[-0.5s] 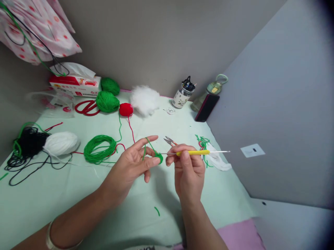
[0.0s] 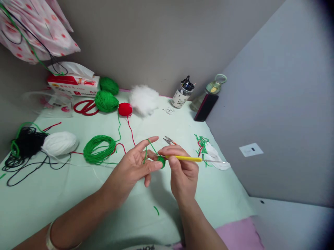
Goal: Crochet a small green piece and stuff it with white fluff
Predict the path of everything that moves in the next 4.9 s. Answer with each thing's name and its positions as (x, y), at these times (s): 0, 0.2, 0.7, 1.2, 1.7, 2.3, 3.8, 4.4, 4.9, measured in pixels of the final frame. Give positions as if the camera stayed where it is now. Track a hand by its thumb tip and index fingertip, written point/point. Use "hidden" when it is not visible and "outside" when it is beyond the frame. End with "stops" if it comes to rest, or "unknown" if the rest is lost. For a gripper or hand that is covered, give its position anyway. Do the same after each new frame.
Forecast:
yellow-handled crochet hook: (186, 159) (189, 159) (196, 159) (191, 156) (197, 156) (192, 150) (190, 151) (169, 187) (174, 182)
small green crochet piece: (161, 162) (162, 161) (156, 157) (158, 157) (154, 153) (157, 158) (160, 158) (155, 156) (155, 156)
left hand: (165, 162)/(159, 137) (163, 162)/(157, 135) (159, 154)/(154, 134) (161, 153)/(159, 137) (159, 150)/(160, 141) (159, 154)/(161, 143) (162, 154)/(164, 143) (160, 154)/(160, 141) (161, 155)/(160, 140)
right hand: (169, 155)/(163, 155) (169, 155)/(166, 154) (179, 155)/(172, 154) (176, 152)/(169, 153) (179, 152)/(172, 152) (182, 148)/(172, 152) (176, 149)/(170, 150) (160, 164)/(153, 158) (161, 162)/(154, 156)

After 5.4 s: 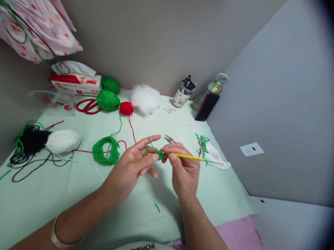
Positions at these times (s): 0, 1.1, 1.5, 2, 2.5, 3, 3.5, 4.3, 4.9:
yellow-handled crochet hook: (188, 157) (195, 151) (176, 184) (171, 182) (187, 154) hidden hidden hidden hidden
loose coil of green yarn: (105, 151) (105, 151) (105, 151) (105, 151) (105, 151) (118, 167) (158, 129) (163, 121) (163, 121)
left hand: (162, 153)/(162, 136) (159, 151)/(161, 143) (162, 152)/(163, 142) (161, 151)/(163, 141) (164, 154)/(161, 158) unknown
right hand: (169, 153)/(162, 152) (182, 149)/(173, 151) (165, 162)/(157, 157) (162, 160)/(154, 155) (173, 152)/(167, 150) (154, 162)/(153, 157) unknown

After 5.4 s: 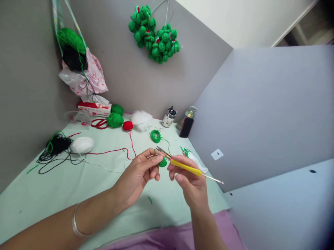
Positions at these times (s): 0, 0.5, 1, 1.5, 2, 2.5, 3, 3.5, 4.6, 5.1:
yellow-handled crochet hook: (185, 167) (175, 148) (167, 140) (170, 139) (165, 160) (169, 151) (167, 151) (168, 142) (171, 152) (173, 145)
small green crochet piece: (163, 162) (158, 151) (152, 144) (152, 144) (150, 143) (152, 146) stops
left hand: (166, 156)/(163, 158) (162, 148)/(161, 142) (152, 141)/(153, 139) (153, 141)/(153, 139) (150, 145)/(153, 138) (154, 142)/(154, 140) (154, 143)/(153, 137) (155, 143)/(155, 139) (152, 146)/(152, 139) (152, 145)/(152, 138)
right hand: (175, 174)/(175, 159) (164, 148)/(163, 146) (161, 139)/(157, 140) (163, 140)/(159, 141) (154, 153)/(150, 143) (159, 149)/(155, 142) (155, 147)/(152, 141) (159, 141)/(156, 141) (159, 148)/(155, 145) (164, 145)/(159, 142)

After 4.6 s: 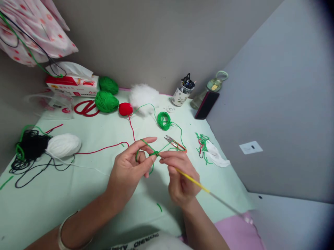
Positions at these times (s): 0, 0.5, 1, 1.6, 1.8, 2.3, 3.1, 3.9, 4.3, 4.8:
yellow-handled crochet hook: (192, 180) (196, 162) (195, 158) (186, 180) (192, 159) (184, 176) (192, 162) (192, 149) (181, 169) (179, 174)
small green crochet piece: (156, 153) (157, 153) (156, 154) (153, 151) (155, 151) (153, 149) (155, 154) (158, 161) (155, 153) (159, 160)
left hand: (156, 154)/(157, 140) (157, 153)/(156, 139) (157, 152)/(158, 141) (152, 154)/(155, 141) (154, 153)/(154, 139) (152, 152)/(153, 141) (156, 151)/(157, 140) (163, 159)/(167, 147) (160, 151)/(159, 140) (163, 151)/(165, 145)
right hand: (170, 164)/(161, 163) (177, 156)/(169, 155) (177, 154)/(168, 155) (165, 163)/(156, 164) (172, 156)/(164, 159) (164, 162)/(156, 161) (175, 157)/(168, 155) (183, 147)/(176, 152) (161, 159)/(154, 154) (166, 157)/(159, 153)

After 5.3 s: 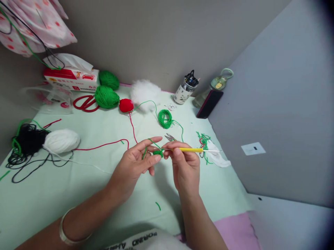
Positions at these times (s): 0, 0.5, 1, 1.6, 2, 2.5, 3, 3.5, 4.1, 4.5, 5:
yellow-handled crochet hook: (189, 150) (188, 150) (184, 147) (173, 178) (185, 152) (189, 145) (193, 161) (187, 179) (196, 155) (172, 184) (193, 155)
left hand: (163, 154)/(162, 139) (161, 151)/(162, 139) (162, 151)/(161, 139) (162, 150)/(162, 140) (163, 152)/(163, 140) (161, 153)/(162, 143) (156, 155)/(160, 141) (156, 152)/(158, 140) (160, 151)/(161, 138) stops
right hand: (173, 147)/(167, 147) (173, 148)/(167, 148) (173, 145)/(169, 148) (163, 157)/(157, 151) (170, 149)/(165, 148) (180, 144)/(174, 149) (174, 157)/(166, 159) (171, 160)/(161, 161) (178, 152)/(171, 153) (163, 162)/(154, 156) (176, 151)/(170, 151)

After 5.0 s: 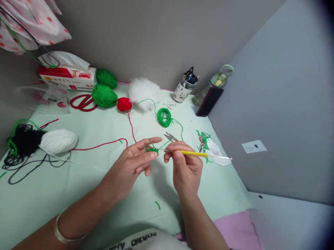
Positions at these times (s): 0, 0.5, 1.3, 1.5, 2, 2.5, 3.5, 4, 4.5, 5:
yellow-handled crochet hook: (192, 153) (188, 150) (189, 151) (187, 155) (190, 148) (196, 169) (194, 153) (189, 152) (197, 157) (194, 165)
right hand: (175, 150)/(168, 150) (174, 149)/(167, 152) (174, 149)/(168, 151) (170, 152)/(165, 151) (179, 146)/(172, 150) (174, 161)/(168, 158) (178, 149)/(170, 150) (174, 149)/(166, 149) (180, 154)/(170, 155) (173, 157)/(166, 153)

